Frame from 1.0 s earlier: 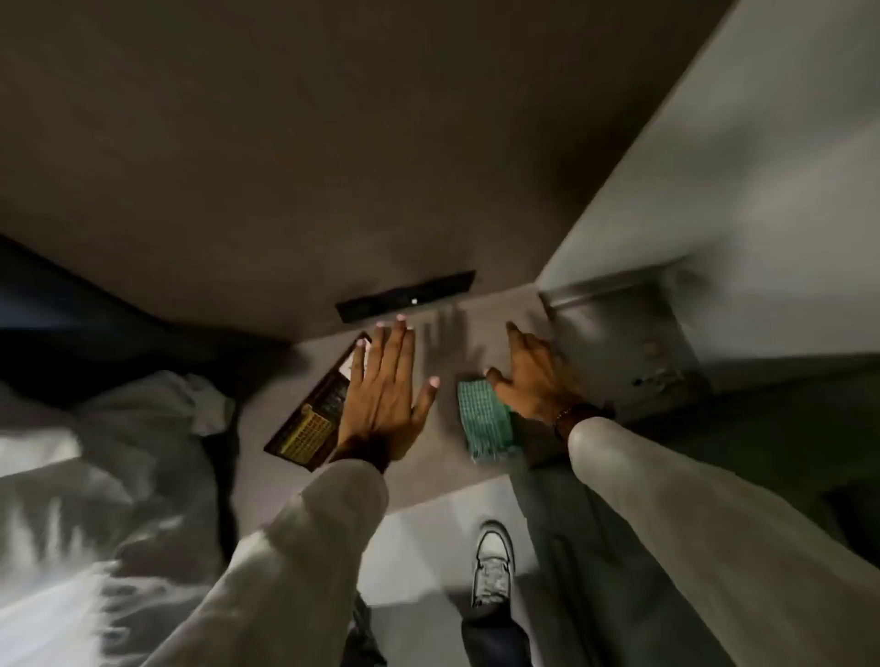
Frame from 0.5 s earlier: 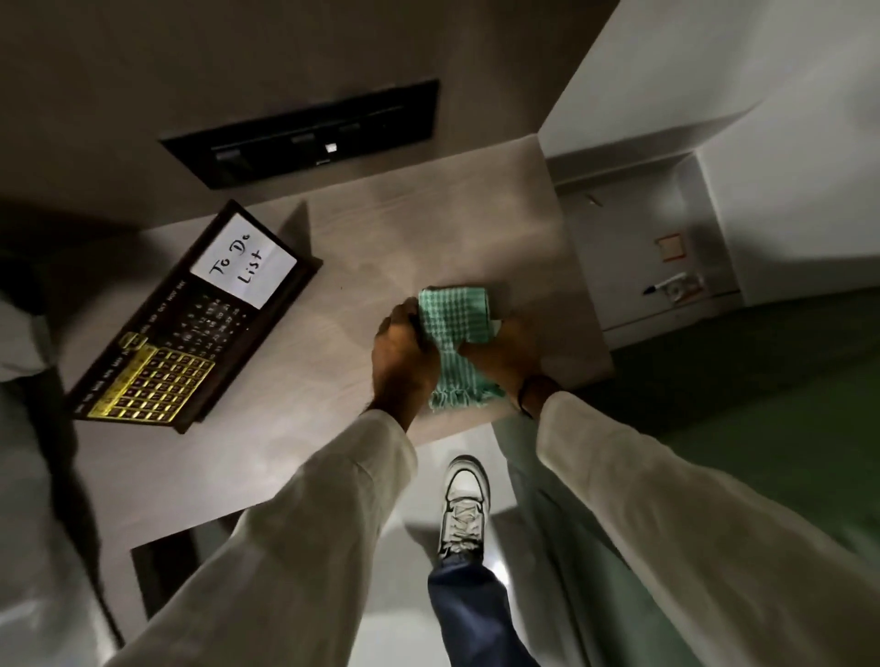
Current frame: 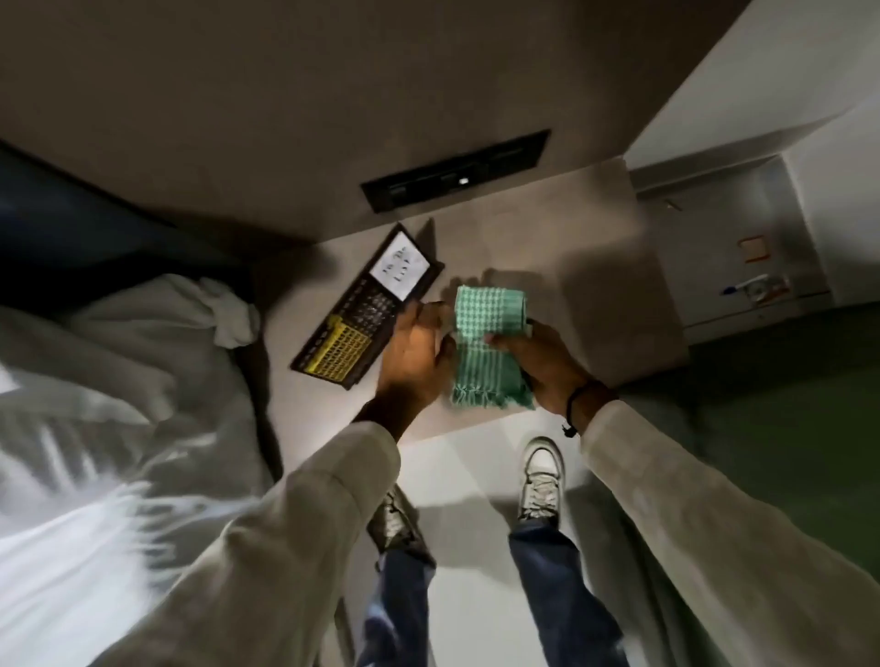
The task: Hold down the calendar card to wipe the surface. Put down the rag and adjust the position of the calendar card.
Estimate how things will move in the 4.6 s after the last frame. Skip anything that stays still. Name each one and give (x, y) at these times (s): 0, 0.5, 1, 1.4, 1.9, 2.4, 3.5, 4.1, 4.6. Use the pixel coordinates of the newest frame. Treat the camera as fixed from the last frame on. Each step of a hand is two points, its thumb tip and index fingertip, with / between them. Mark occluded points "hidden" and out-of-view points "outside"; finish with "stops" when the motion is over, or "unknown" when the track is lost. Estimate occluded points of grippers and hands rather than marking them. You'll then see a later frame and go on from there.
green checkered rag: (490, 344) (396, 338) (373, 335) (376, 329) (354, 322) (372, 334) (365, 327) (358, 306) (512, 322)
dark desk calendar with to-do list note: (367, 308) (369, 305) (370, 302) (369, 303) (368, 302) (372, 299) (374, 289) (371, 287) (378, 292)
left hand: (447, 342)/(443, 319) (355, 370)/(327, 277) (350, 394)/(340, 278) (349, 398)/(341, 278) (353, 397)/(340, 277) (355, 395)/(343, 276) (356, 379)/(343, 261) (353, 376)/(345, 255) (342, 380)/(349, 258)
right hand: (483, 344)/(485, 331) (403, 333)/(411, 324) (378, 327)/(388, 321) (381, 321)/(394, 313) (362, 311)/(377, 306) (380, 320)/(390, 317) (380, 309)/(391, 306) (375, 288)/(389, 279) (528, 308)/(530, 292)

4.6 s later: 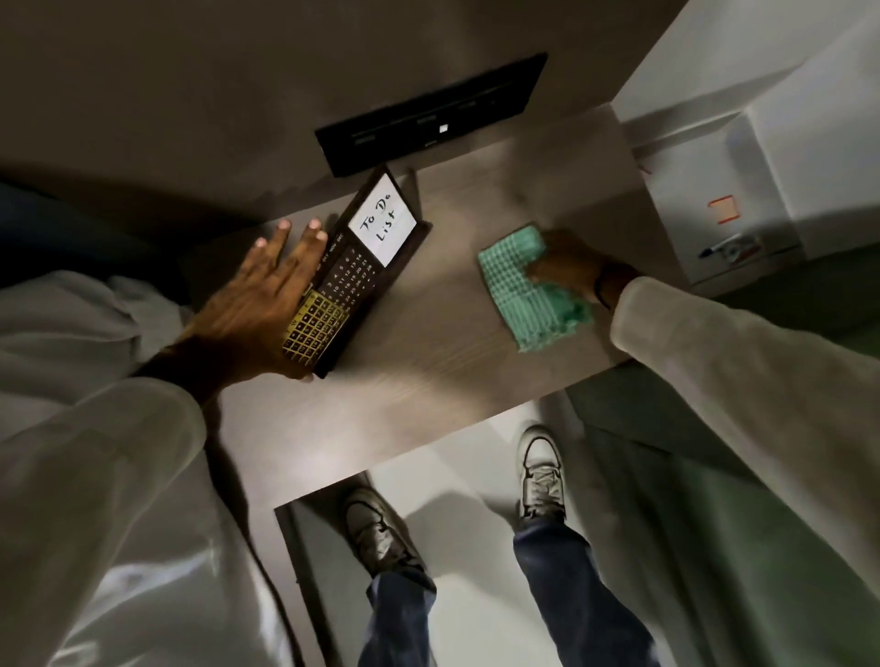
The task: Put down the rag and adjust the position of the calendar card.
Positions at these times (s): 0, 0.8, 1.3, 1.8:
left hand: (316, 385)/(311, 228) (229, 324)/(279, 321) (217, 269)/(262, 280) (229, 280)/(261, 297)
right hand: (532, 277)/(529, 260) (374, 175)/(377, 225) (445, 221)/(431, 263) (443, 218)/(423, 262)

